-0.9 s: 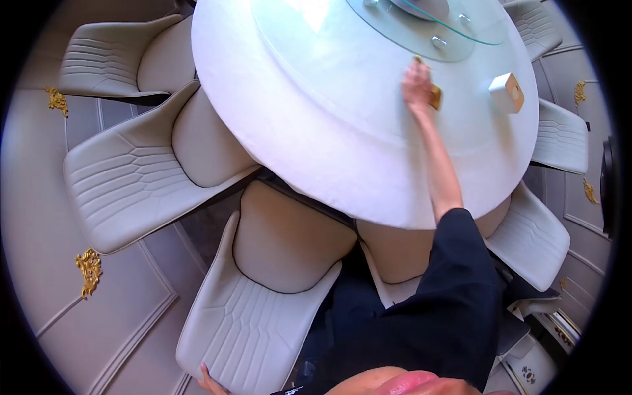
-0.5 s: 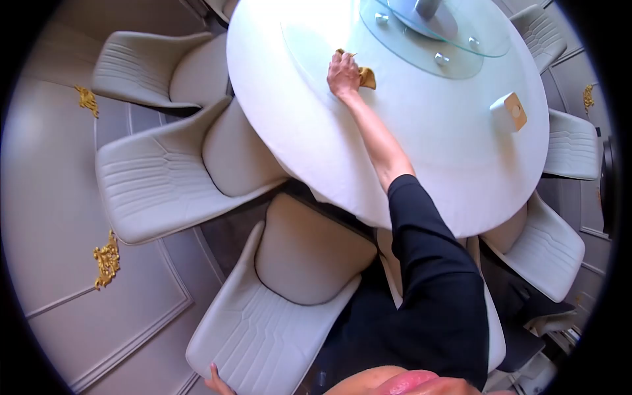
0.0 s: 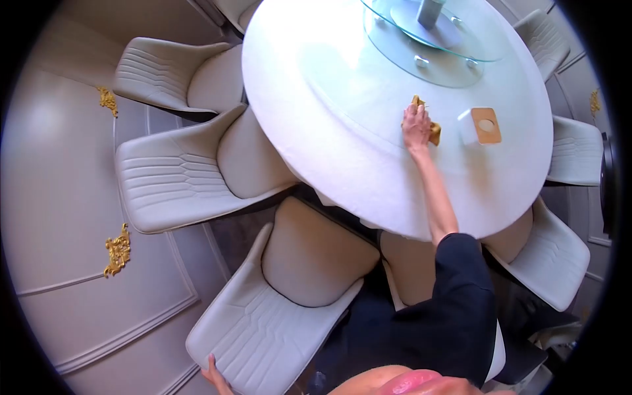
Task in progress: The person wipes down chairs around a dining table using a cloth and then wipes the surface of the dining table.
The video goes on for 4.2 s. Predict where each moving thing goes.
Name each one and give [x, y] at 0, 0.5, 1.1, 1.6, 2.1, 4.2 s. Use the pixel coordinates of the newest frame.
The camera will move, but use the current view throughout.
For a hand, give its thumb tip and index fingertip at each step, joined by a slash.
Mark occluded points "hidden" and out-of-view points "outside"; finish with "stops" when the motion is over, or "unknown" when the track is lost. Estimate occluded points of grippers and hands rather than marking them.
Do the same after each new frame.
yellow-brown cloth: [427, 124] [426, 175] [494, 120] [402, 106] [514, 109] [433, 15]
large round glass turntable: [407, 74] [430, 79] [421, 86] [433, 81] [410, 77] [402, 57]
white tissue box with wooden lid: [481, 126] [454, 123] [408, 115] [364, 80] [313, 53] [314, 17]
left hand: [210, 354]/[205, 353] [212, 351]/[206, 352] [211, 332]/[202, 336] [210, 321]/[200, 326] [206, 321]/[196, 327] [207, 349]/[200, 359]
right hand: [398, 107]/[403, 103] [437, 163]/[435, 161] [478, 108]/[481, 105] [390, 112]/[391, 112] [500, 93]/[501, 97] [462, 23]/[458, 16]

